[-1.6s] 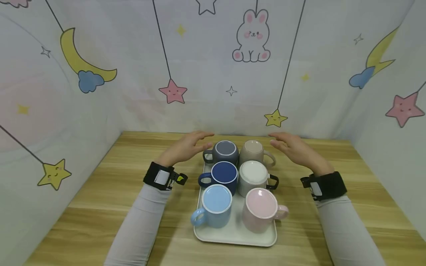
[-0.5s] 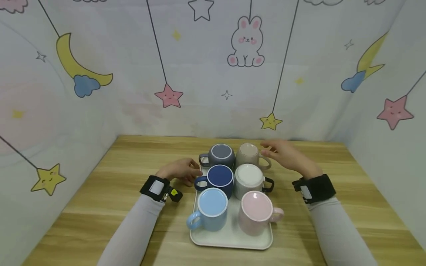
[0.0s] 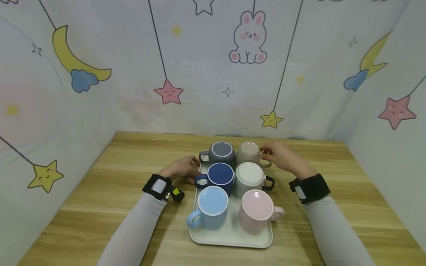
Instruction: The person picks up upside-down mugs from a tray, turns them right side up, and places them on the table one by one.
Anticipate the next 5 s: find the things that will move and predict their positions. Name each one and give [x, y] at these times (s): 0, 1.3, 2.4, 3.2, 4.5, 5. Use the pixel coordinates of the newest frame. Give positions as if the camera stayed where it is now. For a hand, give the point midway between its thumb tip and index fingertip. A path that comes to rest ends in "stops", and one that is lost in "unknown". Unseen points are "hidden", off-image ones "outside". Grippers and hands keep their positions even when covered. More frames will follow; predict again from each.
beige mug: [248, 153] [247, 153] [251, 148] [253, 143] [252, 139] [250, 136]
left hand: [198, 169] [197, 168] [197, 169] [197, 169] [196, 144] [204, 140]
right hand: [255, 155] [254, 155] [260, 150] [263, 144] [262, 141] [260, 140]

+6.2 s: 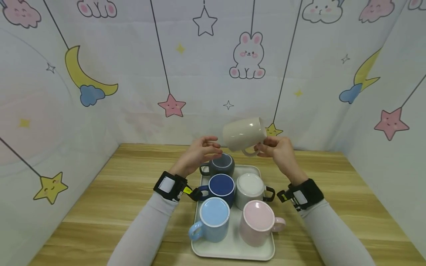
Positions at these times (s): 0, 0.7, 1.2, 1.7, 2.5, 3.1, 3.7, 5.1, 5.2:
beige mug: [244, 134] [239, 127] [232, 125] [231, 125] [237, 124] [240, 124] [240, 123] [211, 115] [208, 114]
left hand: [214, 144] [223, 146] [224, 146] [222, 145] [222, 141] [223, 142] [221, 139] [194, 132] [192, 131]
right hand: [252, 144] [243, 138] [238, 137] [235, 142] [237, 144] [238, 144] [245, 146] [254, 171] [254, 172]

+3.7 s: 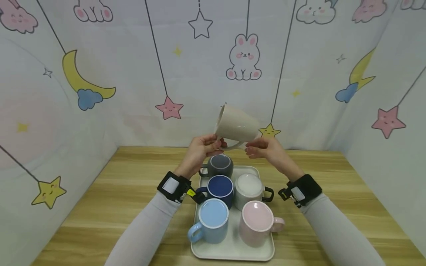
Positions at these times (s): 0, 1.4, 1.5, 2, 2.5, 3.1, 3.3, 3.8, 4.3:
beige mug: [237, 124] [209, 116] [205, 116] [188, 115] [177, 116] [165, 118] [162, 119] [158, 123] [151, 129]
left hand: [218, 140] [192, 133] [189, 133] [175, 132] [165, 132] [154, 133] [151, 134] [147, 137] [141, 142]
right hand: [243, 147] [252, 172] [252, 173] [253, 176] stops

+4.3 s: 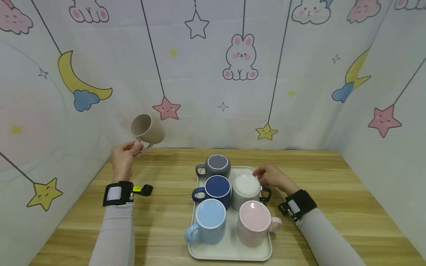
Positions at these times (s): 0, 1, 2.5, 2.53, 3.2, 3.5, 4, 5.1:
beige mug: [148, 129] [144, 143] stops
left hand: [138, 142] [135, 151] [133, 150] [133, 150] [129, 144] [127, 139] [152, 140] [183, 156]

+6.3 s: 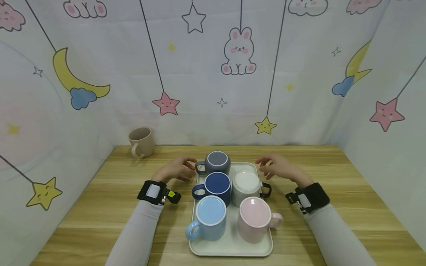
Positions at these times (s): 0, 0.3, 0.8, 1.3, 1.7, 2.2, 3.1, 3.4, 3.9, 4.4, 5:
white ribbed mug with black handle: [246, 187] [246, 187] [246, 187] [246, 187] [246, 187] [245, 186] [247, 175] [247, 165] [246, 156] [242, 148] [240, 144]
left hand: [193, 167] [194, 168] [196, 169] [197, 174] [197, 174] [197, 174] [197, 174] [197, 175] [197, 174] [196, 174] [191, 165]
right hand: [254, 166] [255, 171] [256, 180] [256, 186] [258, 186] [257, 183] [259, 174] [258, 165] [257, 158] [254, 153] [251, 152]

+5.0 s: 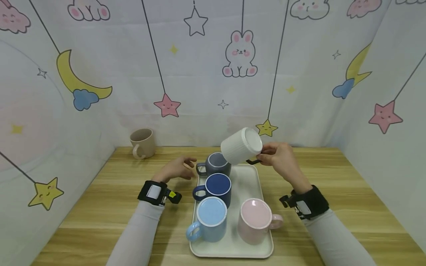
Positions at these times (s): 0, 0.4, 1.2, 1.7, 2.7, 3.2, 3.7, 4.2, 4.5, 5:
white ribbed mug with black handle: [241, 146] [240, 145] [235, 141] [230, 139] [225, 134] [229, 137] [232, 136] [229, 132] [225, 131] [222, 131]
left hand: [192, 166] [192, 153] [208, 153] [212, 156] [221, 154] [217, 151] [217, 148] [212, 144] [207, 143] [204, 142]
right hand: [252, 153] [250, 153] [243, 153] [237, 152] [231, 148] [230, 153] [230, 154] [237, 158] [243, 160] [249, 166]

